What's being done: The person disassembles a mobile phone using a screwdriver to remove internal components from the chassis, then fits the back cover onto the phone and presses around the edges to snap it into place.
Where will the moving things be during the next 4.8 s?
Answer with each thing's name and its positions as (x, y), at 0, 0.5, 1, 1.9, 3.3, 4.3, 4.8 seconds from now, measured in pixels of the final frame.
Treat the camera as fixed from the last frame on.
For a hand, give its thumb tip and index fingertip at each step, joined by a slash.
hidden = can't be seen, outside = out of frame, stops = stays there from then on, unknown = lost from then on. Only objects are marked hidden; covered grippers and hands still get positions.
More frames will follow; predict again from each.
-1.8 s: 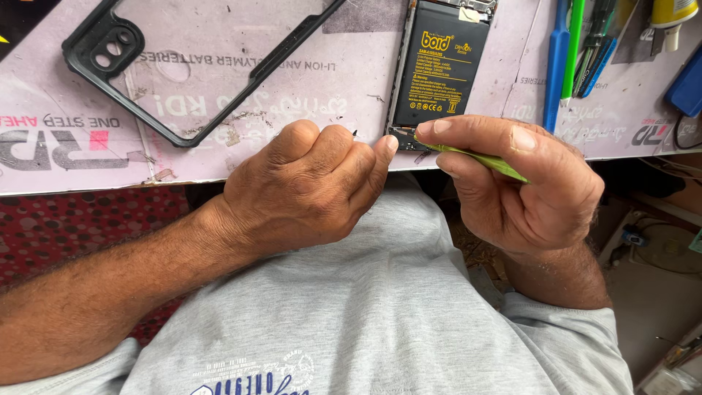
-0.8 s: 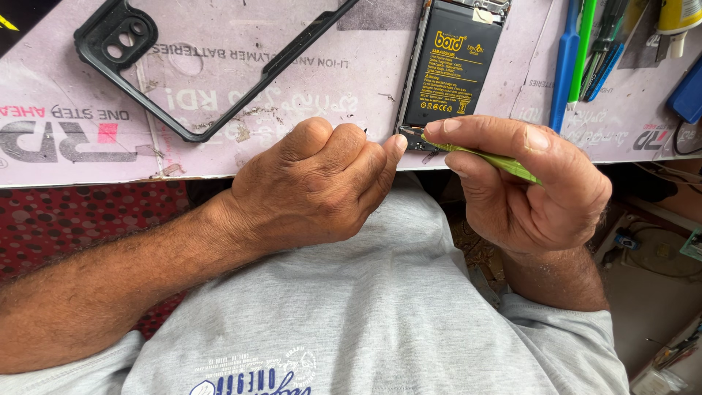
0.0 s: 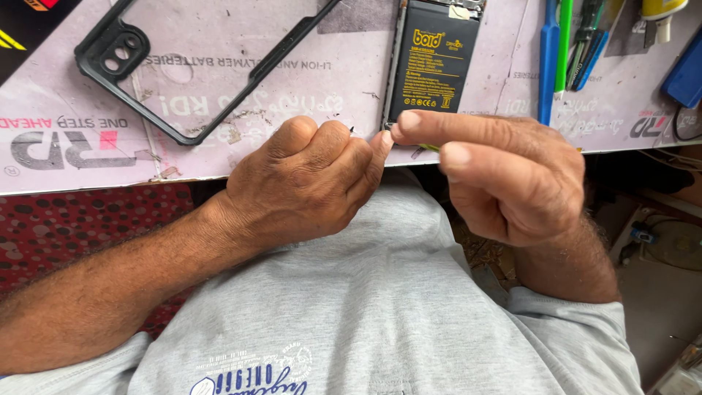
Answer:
lime green precision screwdriver: (433, 148) (432, 141) (439, 141) (452, 140) (434, 140) (463, 124) (452, 144)
left hand: (368, 156)/(379, 129) (368, 158)/(382, 127) (374, 157)/(383, 128) (370, 160)/(383, 127) (376, 156)/(388, 124) (377, 154)/(386, 124) (378, 146)/(395, 119)
right hand: (448, 157)/(454, 139) (444, 149)/(447, 121) (416, 179)/(429, 154) (434, 148)/(463, 112) (426, 148)/(458, 119) (423, 144)/(452, 121) (427, 144)/(468, 114)

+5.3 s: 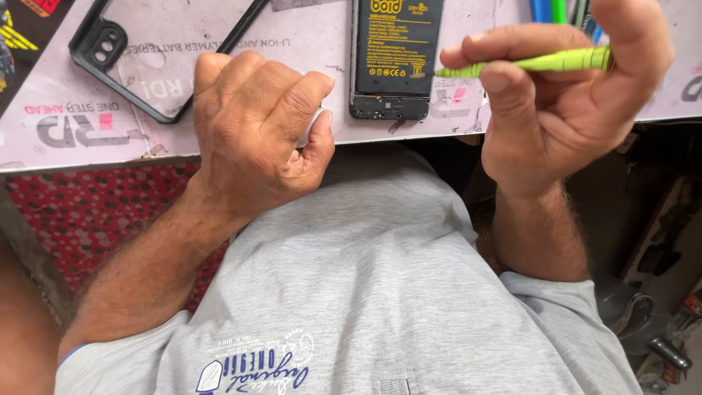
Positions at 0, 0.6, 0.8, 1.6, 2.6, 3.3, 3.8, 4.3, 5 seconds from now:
lime green precision screwdriver: (521, 66) (441, 103) (437, 102) (433, 102) (508, 54) outside outside outside outside
left hand: (318, 109)/(331, 80) (338, 116)/(349, 98) (331, 113)/(353, 95) (343, 120)/(360, 103) (321, 135)/(325, 128) (324, 129)/(311, 143) (325, 131)/(313, 139) (327, 125)/(310, 142) (330, 124)/(319, 129)
right hand: (497, 75)/outside (425, 115)/(472, 52) (418, 112)/(464, 50) (415, 111)/(458, 54) (486, 65)/outside outside outside outside outside

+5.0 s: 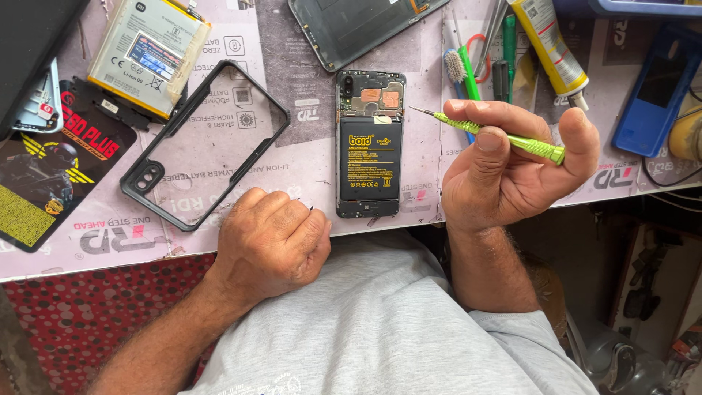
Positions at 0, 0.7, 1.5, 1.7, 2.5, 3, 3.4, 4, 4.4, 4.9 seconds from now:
lime green precision screwdriver: (488, 133) (484, 133) (477, 133) (478, 131) (484, 131) (483, 130) (483, 130) (502, 138) (492, 131) (486, 126)
left hand: (322, 220)/(313, 226) (323, 223)/(310, 229) (321, 220)/(305, 234) (324, 221)/(306, 235) (323, 215)/(309, 228) (323, 215)/(310, 226) (325, 215)/(312, 230) (343, 99)/(337, 80) (345, 94)/(336, 80) (344, 95)/(341, 73)
right hand: (496, 139)/(579, 115) (491, 135)/(572, 112) (483, 134)/(559, 106) (483, 134)/(559, 107) (490, 135)/(566, 106) (488, 133)/(563, 108) (491, 130)/(567, 103) (512, 139)/(598, 114) (500, 131)/(584, 107) (494, 133)/(574, 100)

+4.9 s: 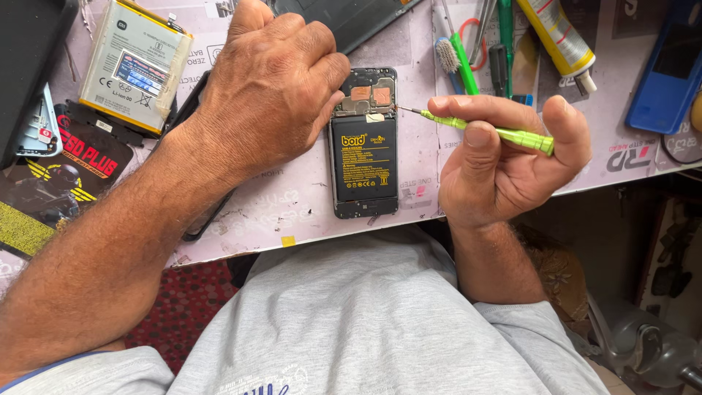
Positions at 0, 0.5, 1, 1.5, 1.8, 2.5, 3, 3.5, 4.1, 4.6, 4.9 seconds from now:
lime green precision screwdriver: (477, 127) (480, 137) (484, 141) (485, 138) (486, 138) (486, 138) (484, 137) stops
left hand: (341, 99)/(336, 78) (313, 76)/(322, 80) (325, 94)/(315, 80) (317, 101)/(318, 78) (319, 101)/(322, 77) (321, 97)/(319, 79) (322, 97)/(313, 82) (321, 98)/(314, 80) stops
right hand: (485, 134)/(562, 100) (488, 144)/(568, 113) (495, 149)/(578, 121) (497, 147)/(577, 117) (497, 149)/(575, 116) (499, 145)/(582, 116) (496, 140)/(580, 113) (493, 141)/(580, 110) unknown

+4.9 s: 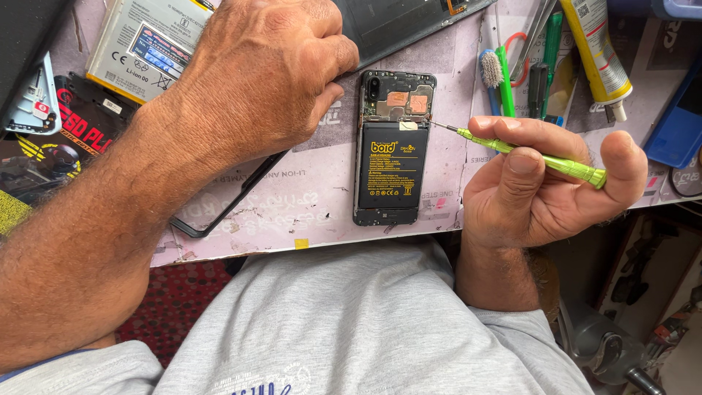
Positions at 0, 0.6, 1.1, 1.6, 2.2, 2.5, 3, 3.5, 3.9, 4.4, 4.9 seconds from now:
lime green precision screwdriver: (521, 153) (521, 153) (519, 153) (519, 154) (518, 155) (516, 155) (515, 156) (515, 154) (513, 153) (509, 153) (498, 153)
left hand: (338, 93)/(335, 70) (342, 93)/(333, 74) (342, 92)/(336, 73) (342, 95)/(341, 70) (342, 95)/(339, 72) (339, 94)/(338, 73) (341, 96)/(338, 73) (332, 84)/(362, 69) (345, 94)/(362, 79) (358, 141)/(364, 86) (360, 256)/(407, 241)
right hand: (532, 163)/(629, 139) (532, 162)/(630, 142) (530, 163)/(626, 141) (532, 164)/(623, 141) (531, 164)/(622, 143) (530, 166)/(618, 143) (529, 165)/(617, 141) (529, 163)/(620, 140) (527, 162)/(618, 136) (522, 161)/(617, 136) (494, 147)/(574, 128)

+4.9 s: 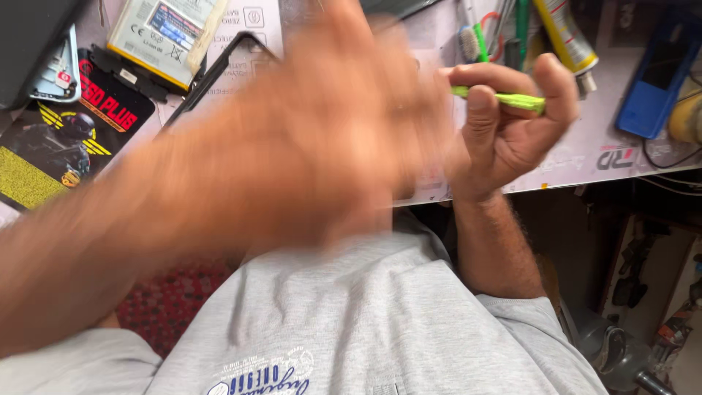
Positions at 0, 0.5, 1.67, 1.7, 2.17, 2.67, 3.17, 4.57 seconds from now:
lime green precision screwdriver: (489, 97) (496, 98) (499, 99) (497, 99) (398, 142) (303, 153) (418, 109) (574, 8)
left hand: (371, 180)/(414, 152) outside (230, 139)/(218, 119) (216, 125)/(204, 106) (111, 95)/(110, 69) (61, 86)/(13, 67) (120, 76)/(108, 62) (356, 27)/outside
right hand: (486, 91)/(553, 62) (504, 96)/(577, 61) (500, 98)/(574, 67) (499, 98)/(574, 67) (400, 138)/(441, 87) (302, 146)/(288, 129) (408, 115)/(412, 103) outside

